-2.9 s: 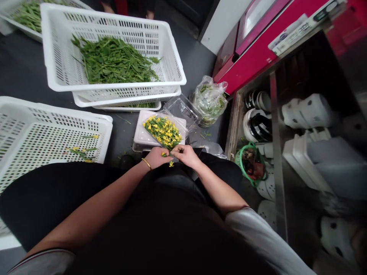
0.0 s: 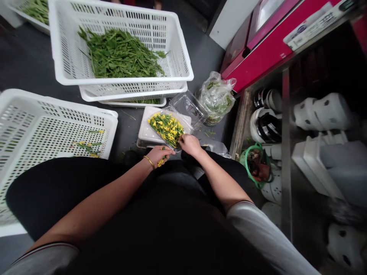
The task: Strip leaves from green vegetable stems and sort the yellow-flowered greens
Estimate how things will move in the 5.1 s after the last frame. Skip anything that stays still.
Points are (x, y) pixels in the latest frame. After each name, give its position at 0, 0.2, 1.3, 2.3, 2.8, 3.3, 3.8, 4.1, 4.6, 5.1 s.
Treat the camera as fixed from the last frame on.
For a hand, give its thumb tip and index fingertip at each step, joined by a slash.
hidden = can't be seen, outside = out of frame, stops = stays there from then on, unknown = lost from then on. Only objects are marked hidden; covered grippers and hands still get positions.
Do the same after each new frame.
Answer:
bunch of yellow-flowered greens: (163, 159) (165, 155) (165, 159) (165, 156) (165, 159) (167, 154) (167, 159) (164, 155) (167, 159) (162, 151)
left hand: (176, 152)/(174, 154) (177, 149)/(172, 150) (176, 150)/(173, 152) (176, 149)/(171, 151) (178, 150)/(174, 152) (179, 151)/(174, 152) (177, 155)/(176, 154) (177, 147)/(174, 149) (181, 156)/(178, 155) (166, 141)/(170, 141)
right hand: (179, 142)/(179, 143) (180, 153)/(180, 154) (181, 153)/(180, 154) (193, 135)/(191, 135) (180, 157)/(180, 158) (180, 152)/(178, 157) (187, 136)/(188, 136) (192, 137)/(192, 139) (185, 151)/(185, 155) (178, 149)/(182, 145)

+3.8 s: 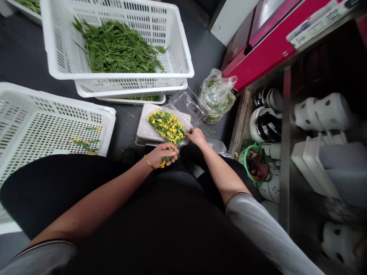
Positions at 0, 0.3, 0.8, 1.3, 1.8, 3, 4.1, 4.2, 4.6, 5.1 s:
bunch of yellow-flowered greens: (166, 158) (163, 153) (166, 158) (161, 150) (161, 151) (163, 153) (161, 152) (163, 153) (165, 156) (157, 147)
left hand: (176, 153)/(175, 152) (176, 146)/(174, 147) (180, 154)/(177, 154) (165, 139)/(169, 139) (169, 140)/(169, 141) (173, 144)/(171, 144) (171, 144)/(166, 144) (173, 147)/(169, 146) (176, 154)/(173, 154) (163, 142)/(163, 139)
right hand: (187, 134)/(188, 135) (191, 135)/(192, 137) (184, 150)/(185, 154) (178, 148)/(182, 144) (180, 141)/(182, 141) (179, 146)/(179, 146) (176, 145)/(177, 146) (173, 149)/(174, 151) (174, 149)/(176, 153) (176, 144)/(177, 141)

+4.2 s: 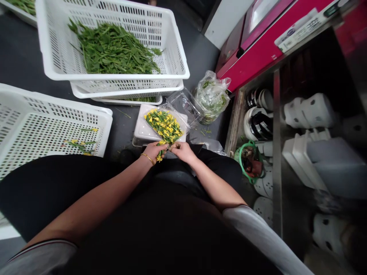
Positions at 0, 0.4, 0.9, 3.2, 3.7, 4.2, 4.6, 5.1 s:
bunch of yellow-flowered greens: (161, 152) (163, 154) (156, 146) (172, 139) (157, 126) (147, 116) (154, 117) (180, 148)
clear clamshell container of yellow flowers: (169, 121) (169, 121) (169, 121) (169, 121) (169, 121) (177, 126) (184, 126) (187, 124)
white lidded plastic box: (159, 126) (159, 126) (159, 126) (159, 126) (163, 126) (171, 130) (177, 131) (177, 131)
left hand: (171, 145)/(167, 145) (174, 153)/(171, 153) (161, 141)/(161, 138) (178, 137)/(174, 137) unknown
right hand: (171, 148)/(172, 150) (172, 148)/(174, 151) (173, 143)/(175, 140) (178, 125)/(177, 128) (187, 135)/(187, 138) (190, 143)/(190, 144) (193, 134)/(192, 134) (187, 145)/(188, 146)

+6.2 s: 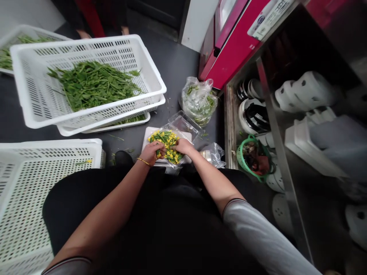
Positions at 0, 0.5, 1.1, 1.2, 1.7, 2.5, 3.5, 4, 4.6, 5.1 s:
bunch of yellow-flowered greens: (158, 152) (161, 157) (166, 164) (172, 166) (171, 180) (165, 168) (173, 167) (172, 175) (172, 168) (163, 161)
left hand: (165, 145)/(162, 146) (169, 149)/(168, 149) (176, 157)/(174, 160) (178, 164)/(175, 166) (178, 183)/(176, 185) (177, 162)/(178, 166) (181, 173)/(177, 173) (181, 172)/(178, 174) (178, 159)/(173, 163) (169, 153)/(170, 156)
right hand: (174, 147)/(178, 147) (180, 148)/(183, 147) (175, 161)/(176, 160) (176, 160)/(177, 161) (178, 175)/(181, 176) (174, 146)/(177, 148) (186, 169)/(185, 165) (180, 172)/(182, 170) (182, 175)/(181, 175) (181, 149)/(182, 149)

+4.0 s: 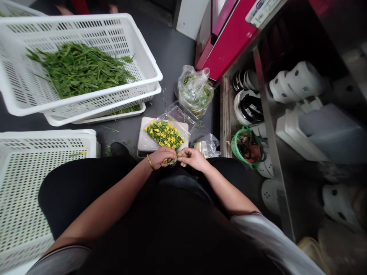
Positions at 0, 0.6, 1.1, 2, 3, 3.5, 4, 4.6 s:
bunch of yellow-flowered greens: (170, 161) (169, 155) (161, 148) (158, 148) (159, 147) (156, 149) (163, 145) (155, 146)
left hand: (179, 158)/(175, 160) (176, 145)/(171, 150) (167, 140)/(168, 143) (167, 138)/(166, 140) (163, 138)/(167, 139) (168, 137)/(167, 138) (173, 143)/(173, 141) (158, 137)/(163, 139)
right hand: (178, 158)/(180, 157) (179, 160)/(179, 161) (178, 138)/(179, 139) (178, 138)/(178, 138) (183, 140)/(181, 138) (183, 136)/(182, 134) (179, 137)/(179, 138) (187, 151)/(187, 150)

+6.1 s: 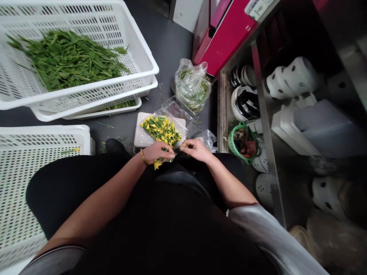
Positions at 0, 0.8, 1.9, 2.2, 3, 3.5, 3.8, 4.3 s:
bunch of yellow-flowered greens: (160, 160) (159, 150) (161, 152) (159, 153) (153, 146) (159, 152) (157, 152) (159, 150)
left hand: (176, 155)/(173, 156) (158, 127)/(172, 136) (171, 140)/(171, 141) (170, 141)/(169, 142) (161, 133)/(162, 135) (167, 136)/(171, 142) (166, 140)/(168, 140) (169, 140)/(170, 137)
right hand: (181, 150)/(183, 153) (175, 139)/(174, 139) (177, 136)/(177, 137) (173, 145)/(172, 142) (175, 132)/(178, 134) (174, 137)/(173, 137) (177, 132)/(179, 134) (177, 131)/(180, 133)

